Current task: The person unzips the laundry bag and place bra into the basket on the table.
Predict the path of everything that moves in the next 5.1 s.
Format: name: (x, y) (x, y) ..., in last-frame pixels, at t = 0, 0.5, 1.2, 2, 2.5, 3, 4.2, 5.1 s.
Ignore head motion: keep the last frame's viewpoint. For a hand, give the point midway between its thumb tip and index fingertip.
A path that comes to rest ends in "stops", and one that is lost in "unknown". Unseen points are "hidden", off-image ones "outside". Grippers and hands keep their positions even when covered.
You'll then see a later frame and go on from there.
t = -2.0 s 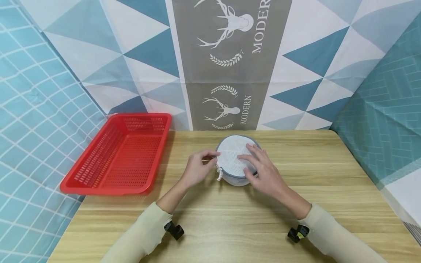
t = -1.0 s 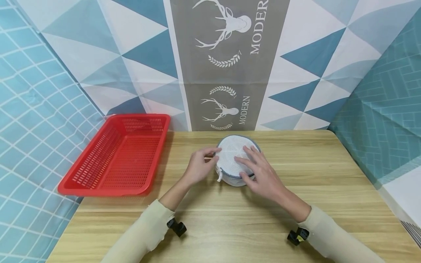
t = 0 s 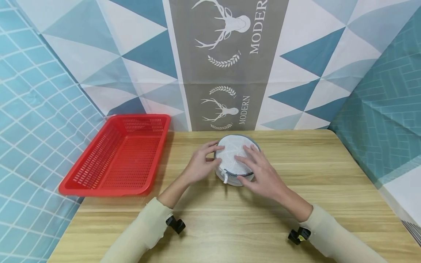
left hand: (219, 154) (218, 157) (219, 157) (221, 164) (220, 167) (222, 168) stops
right hand: (233, 168) (233, 168) (236, 166) (235, 166) (238, 165) (238, 165) (240, 162) (238, 170)

